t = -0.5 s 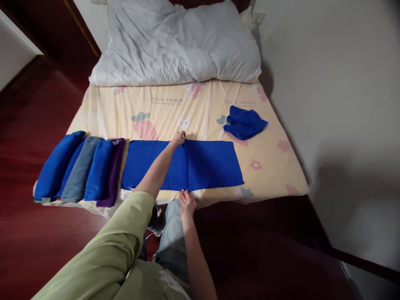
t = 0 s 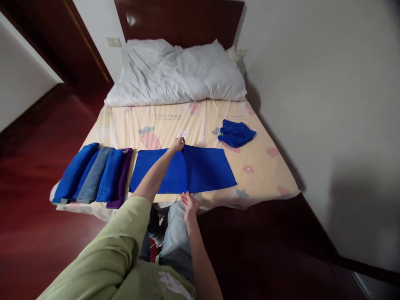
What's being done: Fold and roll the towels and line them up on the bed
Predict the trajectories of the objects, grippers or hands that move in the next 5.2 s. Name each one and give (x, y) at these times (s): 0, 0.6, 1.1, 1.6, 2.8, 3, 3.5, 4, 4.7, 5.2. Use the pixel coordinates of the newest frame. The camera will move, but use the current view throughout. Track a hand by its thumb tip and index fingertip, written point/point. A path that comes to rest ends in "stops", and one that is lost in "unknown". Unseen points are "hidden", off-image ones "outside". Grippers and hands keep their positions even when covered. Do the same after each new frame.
blue towel: (186, 169) (181, 163) (141, 190) (104, 236) (162, 153) (166, 176) (168, 178) stops
left hand: (183, 144)/(185, 143) (144, 117)/(142, 117) (44, 139)/(67, 121) outside/(12, 170) (127, 168)/(129, 165) (142, 196)/(142, 193) (142, 202)/(142, 202) (149, 172)/(148, 171) (152, 152)/(153, 154) (151, 150)/(152, 152)
right hand: (188, 191)/(185, 194) (230, 166)/(225, 168) (223, 158)/(225, 156) (217, 229)/(226, 215) (196, 169)/(198, 170) (186, 194)/(190, 198) (190, 199)/(192, 201) (187, 176)/(191, 181) (186, 152)/(185, 153) (184, 149)/(185, 152)

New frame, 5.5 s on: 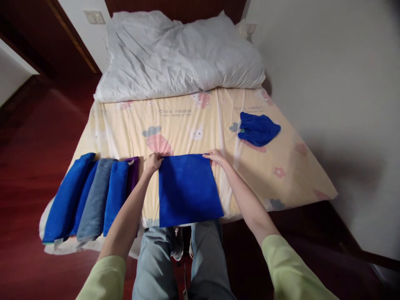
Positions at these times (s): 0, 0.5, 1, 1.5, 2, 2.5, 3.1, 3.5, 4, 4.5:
blue towel: (189, 188) (188, 179) (188, 177) stops
left hand: (163, 159)/(163, 159) (162, 150)/(163, 150) (174, 152)/(175, 147) (188, 164)/(184, 154) (178, 179)/(173, 167) (175, 201)/(173, 186) (174, 207)/(172, 190) (165, 212)/(169, 202) (159, 211)/(168, 200) (158, 209)/(164, 199)
right hand: (201, 156)/(203, 157) (201, 147)/(203, 146) (195, 148)/(195, 143) (191, 158)/(195, 148) (200, 174)/(203, 162) (204, 193)/(205, 179) (205, 199)/(203, 185) (219, 205)/(209, 196) (220, 203)/(210, 195) (219, 199)/(214, 194)

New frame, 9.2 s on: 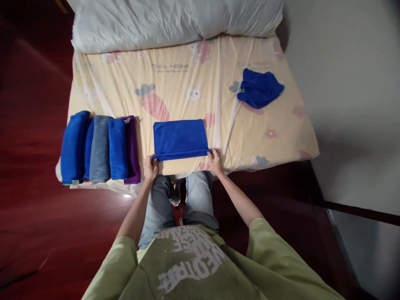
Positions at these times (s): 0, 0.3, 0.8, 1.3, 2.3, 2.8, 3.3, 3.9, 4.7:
left hand: (155, 159)/(156, 156) (155, 158)/(155, 157) (155, 157)/(156, 159) (156, 157)/(156, 157) (157, 159)/(161, 158) (164, 163)/(163, 156) (159, 160)/(161, 155) (155, 156)/(154, 156) (155, 157)/(154, 156)

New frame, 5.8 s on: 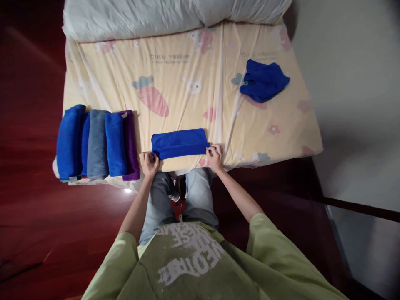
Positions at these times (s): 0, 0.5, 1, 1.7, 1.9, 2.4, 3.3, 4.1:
blue towel: (180, 144) (179, 144) (179, 143) (180, 147) (179, 147) (177, 144) (180, 147) (142, 146)
left hand: (155, 155)/(153, 155) (161, 158)/(161, 150) (157, 158)/(159, 149) (152, 152)/(152, 152) (152, 152)/(152, 152) (151, 151)/(149, 148) (161, 158)/(161, 150) (117, 184)/(123, 174)
right hand: (208, 148)/(206, 151) (208, 153)/(202, 146) (208, 151)/(203, 145) (209, 147)/(207, 144) (207, 144)/(207, 148) (201, 139)/(205, 144) (199, 154)/(194, 146) (148, 124)/(145, 124)

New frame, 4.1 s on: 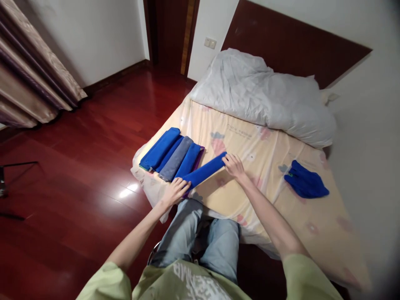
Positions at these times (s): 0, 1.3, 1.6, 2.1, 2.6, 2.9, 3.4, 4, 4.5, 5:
blue towel: (204, 172) (168, 144) stops
blue towel: (305, 181) (305, 181) (305, 181) (305, 181) (305, 181) (305, 181) (302, 181) (269, 221) (248, 245) (260, 263)
left hand: (185, 189)/(192, 184) (179, 236)/(188, 233) (208, 237)/(212, 239) (241, 200)/(240, 202) (240, 200)/(239, 202) (240, 201)/(239, 202) (238, 201)/(237, 202) (263, 250)/(266, 244) (242, 249)/(247, 246) (208, 228)/(213, 228)
right hand: (226, 162)/(221, 161) (225, 238)/(224, 245) (226, 236)/(226, 246) (228, 237)/(225, 239) (295, 203)/(295, 198) (308, 186)/(311, 184) (295, 205)/(293, 201) (284, 268)/(280, 257) outside outside

